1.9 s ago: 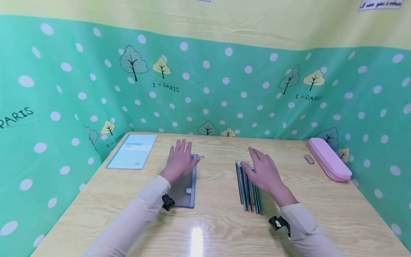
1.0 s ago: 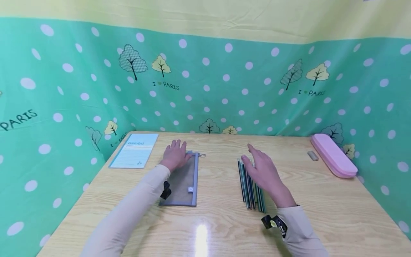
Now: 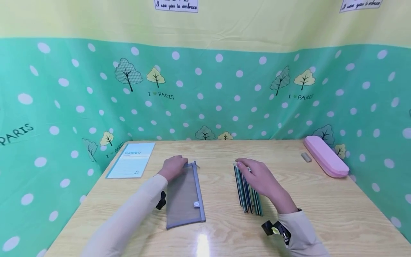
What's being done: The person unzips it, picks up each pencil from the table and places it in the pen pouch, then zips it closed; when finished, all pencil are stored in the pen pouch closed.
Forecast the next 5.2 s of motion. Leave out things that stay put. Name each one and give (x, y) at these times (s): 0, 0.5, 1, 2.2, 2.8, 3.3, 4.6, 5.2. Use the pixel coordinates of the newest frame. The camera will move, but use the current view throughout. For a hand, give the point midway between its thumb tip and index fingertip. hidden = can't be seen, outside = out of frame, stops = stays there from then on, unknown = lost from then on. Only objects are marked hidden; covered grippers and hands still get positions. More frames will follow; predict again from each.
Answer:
gray mesh zipper pouch: (184, 194) (190, 195) (191, 198) (207, 210) (207, 210) (211, 202) (192, 180) (209, 174)
left hand: (183, 170) (192, 163) (200, 164) (219, 171) (218, 170) (213, 163) (175, 150) (187, 149)
right hand: (236, 162) (232, 166) (224, 171) (221, 174) (223, 171) (222, 174) (225, 184) (225, 181)

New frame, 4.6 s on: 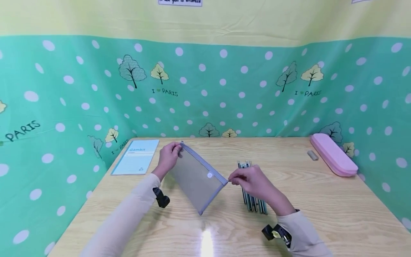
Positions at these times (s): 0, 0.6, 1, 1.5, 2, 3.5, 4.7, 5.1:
gray mesh zipper pouch: (196, 178) (213, 172) (214, 170) (211, 169) (206, 173) (202, 174) stops
light blue pencil: hidden hidden hidden hidden (262, 189) (269, 195) (250, 165) (240, 164)
left hand: (179, 148) (191, 147) (196, 156) (199, 166) (196, 165) (193, 166) stops
right hand: (229, 183) (229, 179) (225, 182) (220, 183) (262, 159) (260, 181) (257, 144) (248, 143)

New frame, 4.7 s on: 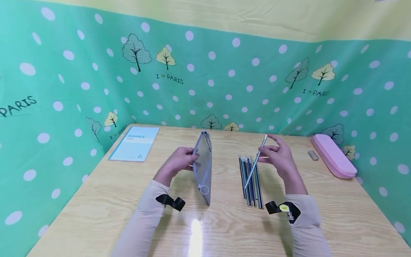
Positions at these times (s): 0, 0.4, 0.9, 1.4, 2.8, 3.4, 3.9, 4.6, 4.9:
light blue pencil: (256, 161) (246, 160) (231, 150) (218, 150) (211, 156) (211, 156) (211, 157) hidden hidden
right hand: (264, 141) (255, 139) (242, 130) (230, 130) (210, 143) (211, 144) (210, 145) (212, 148) (224, 150)

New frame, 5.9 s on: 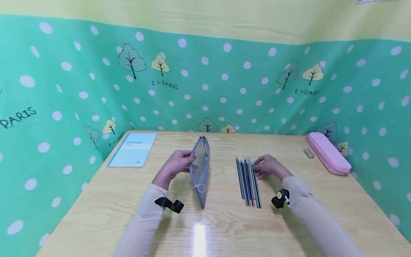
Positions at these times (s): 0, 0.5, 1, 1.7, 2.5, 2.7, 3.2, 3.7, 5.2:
dark striped pencil: (256, 184) (258, 186) (256, 173) (255, 157) (238, 152) (233, 151) (219, 152) (210, 159) (206, 162)
right hand: (253, 169) (253, 169) (257, 152) (263, 138) (250, 133) (246, 132) (233, 133) (215, 138) (204, 149)

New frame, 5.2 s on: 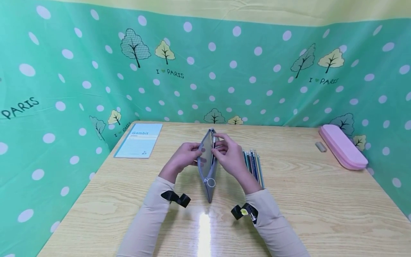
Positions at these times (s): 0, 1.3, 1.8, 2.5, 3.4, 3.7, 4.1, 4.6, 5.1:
blue pencil: hidden (263, 179) (263, 179) (267, 184) (260, 163) (264, 161) (265, 154) (267, 149) (255, 145)
right hand: (210, 143) (245, 146) (258, 162) (258, 163) (263, 141) (268, 137) (274, 133) (277, 126) (269, 125)

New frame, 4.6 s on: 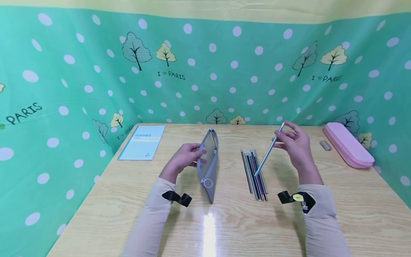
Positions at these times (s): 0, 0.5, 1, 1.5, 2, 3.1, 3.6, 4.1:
blue pencil: (270, 149) (258, 146) (243, 145) (226, 145) (222, 148) (215, 155) hidden hidden
right hand: (279, 125) (271, 125) (259, 125) (242, 126) (236, 127) (221, 134) (217, 138) (226, 137)

